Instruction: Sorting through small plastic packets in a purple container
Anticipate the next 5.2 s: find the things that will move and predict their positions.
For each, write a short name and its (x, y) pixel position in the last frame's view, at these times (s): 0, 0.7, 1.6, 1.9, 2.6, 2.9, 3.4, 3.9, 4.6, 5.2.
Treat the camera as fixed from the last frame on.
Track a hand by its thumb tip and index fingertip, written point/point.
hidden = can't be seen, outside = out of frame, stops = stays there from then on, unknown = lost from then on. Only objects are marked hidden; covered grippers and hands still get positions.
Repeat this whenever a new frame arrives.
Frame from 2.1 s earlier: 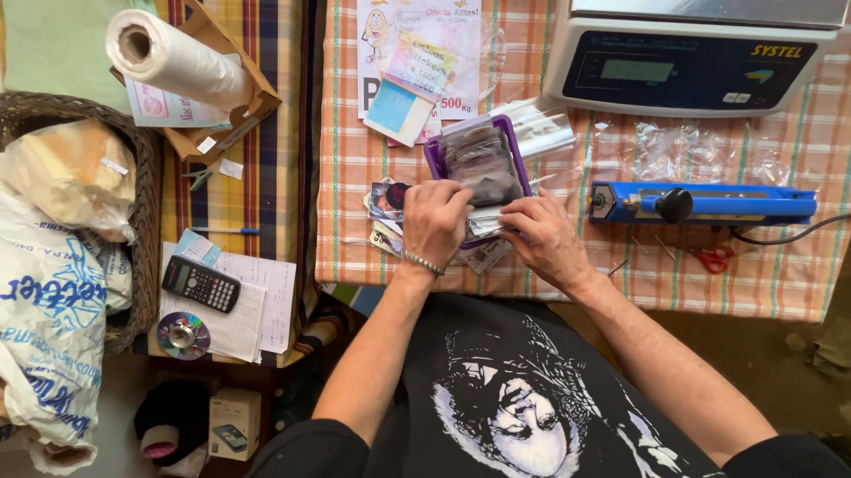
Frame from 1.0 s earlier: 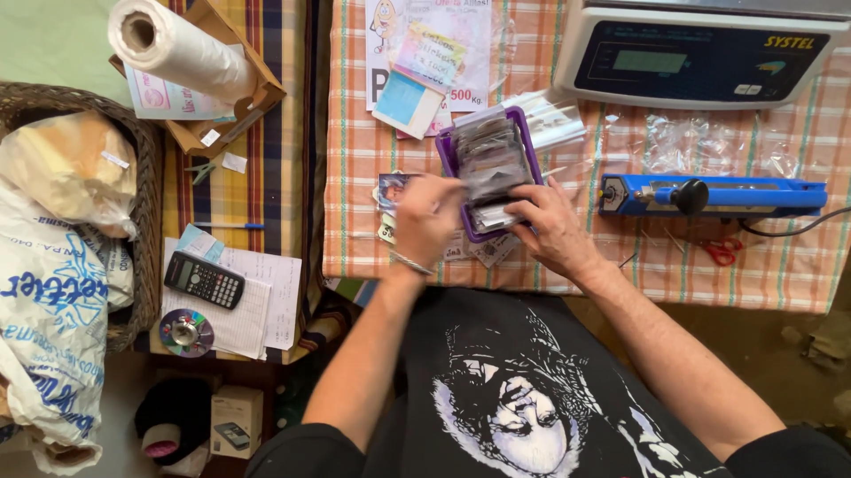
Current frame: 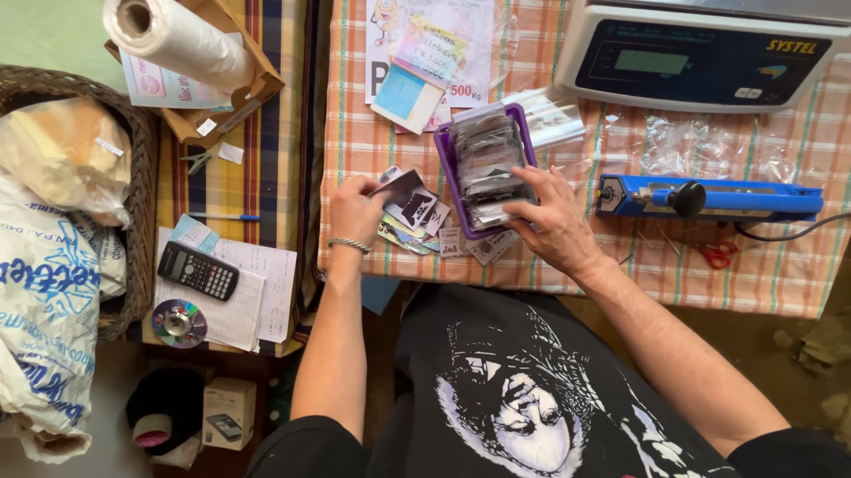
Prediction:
white sticker with black figure: (418, 207) (418, 207) (413, 203) (407, 203) (454, 158) (443, 156) (471, 168) hidden hidden hidden
left hand: (392, 198)/(385, 194) (498, 179)/(515, 174) (406, 208)/(381, 192) (387, 204)/(376, 199) (430, 162)/(422, 151) (416, 163)/(407, 153) (448, 176)/(443, 168) (455, 194)/(467, 190) (442, 170)/(450, 174) (409, 194)/(389, 177)

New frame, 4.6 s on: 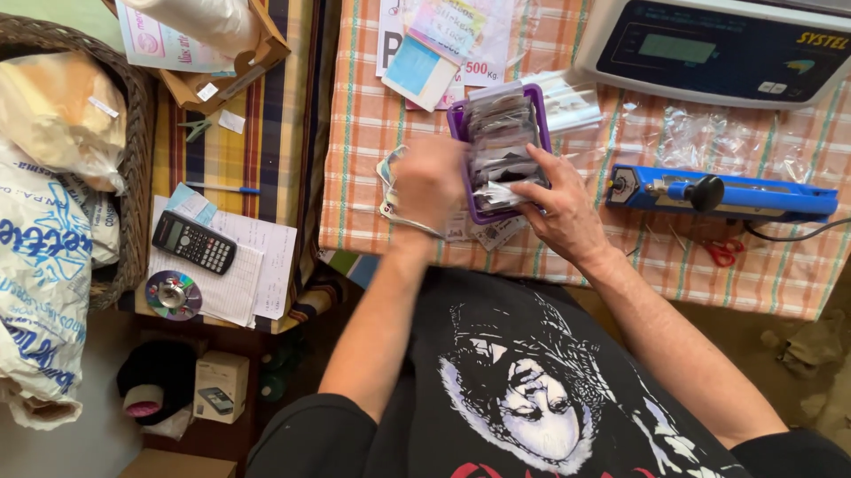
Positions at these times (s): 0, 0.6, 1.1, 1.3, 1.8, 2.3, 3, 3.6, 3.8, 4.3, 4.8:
dark rectangular sticker with white lettering: hidden (429, 187) (426, 180) (424, 176) (509, 165) (509, 166) hidden hidden hidden hidden hidden
black and white printed sticker: hidden hidden hidden hidden (407, 182) (407, 182) (419, 166) (510, 161) (511, 169) hidden hidden
left hand: (455, 152)/(463, 157) (416, 176)/(397, 157) (413, 169)/(402, 162) (400, 162)/(400, 164) (492, 172)/(497, 175) (485, 160)/(493, 165) (426, 171)/(424, 162) (485, 165)/(505, 147) (487, 174)/(496, 176) (409, 193)/(394, 180) (397, 189)/(391, 188)

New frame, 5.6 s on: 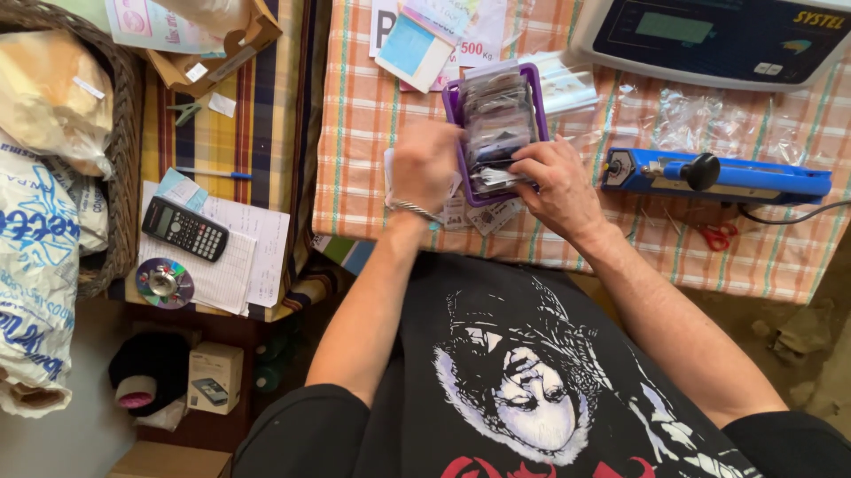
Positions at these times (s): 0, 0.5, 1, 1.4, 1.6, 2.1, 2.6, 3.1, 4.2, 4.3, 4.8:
white sticker lettered Cruzada: hidden hidden (418, 187) (417, 184) (421, 185) (391, 183) (403, 169) (411, 178) (371, 141) (380, 141) (472, 128)
left hand: (454, 132)/(463, 135) (413, 167)/(404, 169) (417, 199)/(407, 196) (409, 188)/(417, 175) (420, 201)/(405, 161) (394, 190)/(383, 186) (397, 183)/(394, 160) (390, 182)/(398, 174) (392, 133)/(372, 137) (401, 135)/(389, 146) (496, 125)/(480, 140)
right hand: (514, 185)/(513, 174) (513, 187)/(513, 172) (513, 186)/(514, 172) (514, 185)/(515, 172) (513, 185)/(514, 171) (513, 186)/(515, 172) (514, 186)/(515, 173) (514, 185)/(515, 171) (512, 185)/(513, 170) (515, 185)/(513, 169) (506, 156)/(512, 154)

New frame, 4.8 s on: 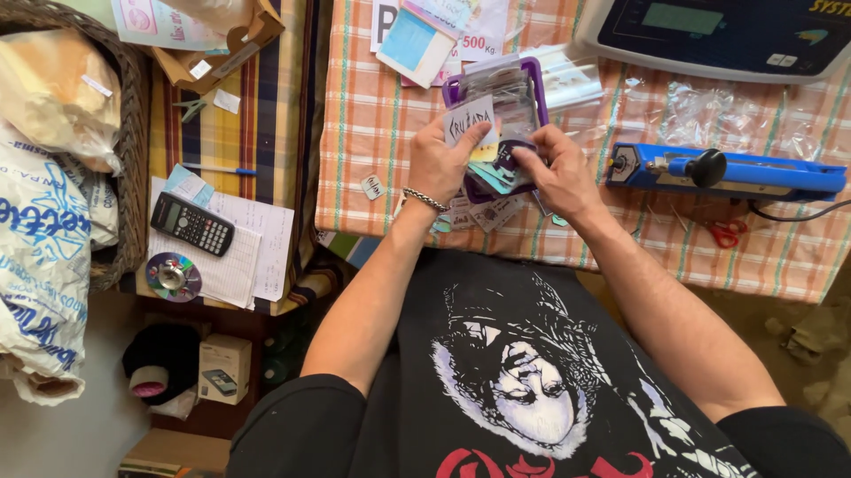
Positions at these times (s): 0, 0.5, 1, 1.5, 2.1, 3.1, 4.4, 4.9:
white sticker lettered Cruzada: (468, 123) (460, 132) (437, 89) hidden hidden hidden hidden hidden
dark Dios portrait sticker: (439, 190) (439, 190) (439, 190) (439, 190) (439, 190) (410, 147) (462, 82) (486, 78)
left hand: (494, 121)/(478, 135) (474, 131)/(459, 131) (449, 93)/(437, 90) (491, 147)/(500, 137) (391, 146)/(392, 150) (413, 155)/(408, 165) (458, 93)/(451, 97) (480, 83)/(472, 92)
right hand: (505, 151)/(511, 150) (538, 131)/(530, 144) (515, 159)/(517, 157) (510, 171)/(514, 169) (509, 171)/(512, 165) (509, 172)/(501, 121) (512, 166)/(513, 146) (511, 170)/(510, 144)

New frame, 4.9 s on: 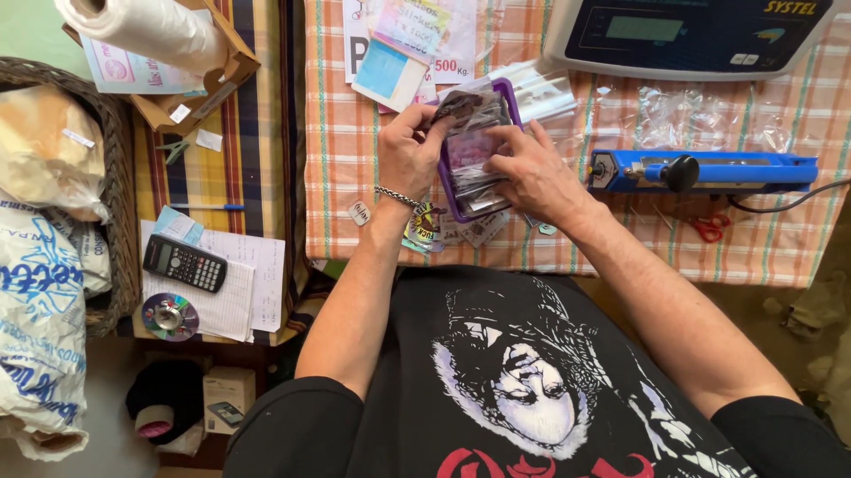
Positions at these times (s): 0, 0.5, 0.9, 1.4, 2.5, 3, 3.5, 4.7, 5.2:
dark Dios portrait sticker: (460, 108) (471, 135) (468, 148) (468, 148) (468, 148) (468, 148) (468, 148) hidden hidden
yellow sticker with bearded face: (424, 222) (424, 222) (424, 222) (427, 206) (371, 172) stops
pale blue cartoon stickers: hidden hidden (417, 244) (417, 244) (422, 233) (405, 221) (368, 212) (351, 154) (364, 161)
left hand: (455, 114)/(448, 122) (464, 139)/(457, 126) (410, 211)/(392, 195) (422, 215)/(418, 208) (422, 237)/(399, 218) (414, 213)/(390, 201) (377, 214)/(352, 198) (343, 141)/(355, 158) (413, 184)/(391, 181)

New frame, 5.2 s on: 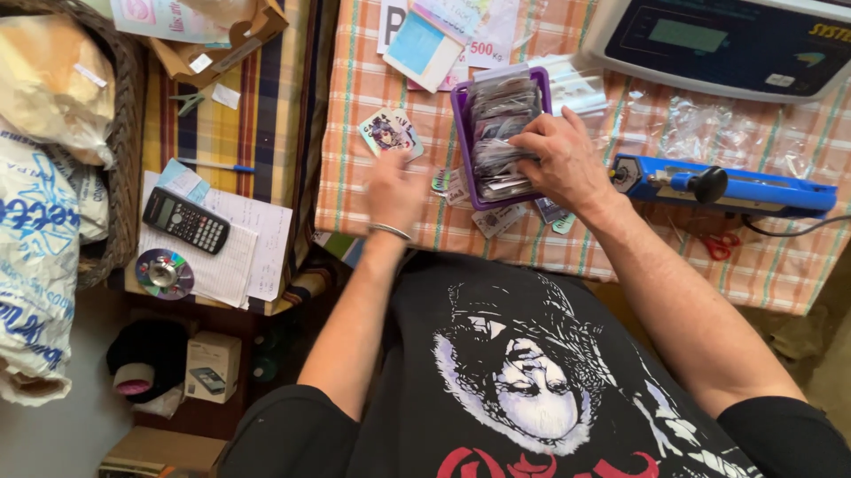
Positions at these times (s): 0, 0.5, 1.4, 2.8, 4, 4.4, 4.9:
left hand: (435, 164)/(413, 157) (443, 197)/(437, 178) (388, 190)/(384, 185) (410, 158)/(383, 125) (497, 138)/(499, 124) (501, 133)/(504, 137) (510, 134)/(510, 141)
right hand: (518, 168)/(512, 145) (519, 165)/(516, 141) (520, 167)/(516, 147) (523, 177)/(517, 159) stops

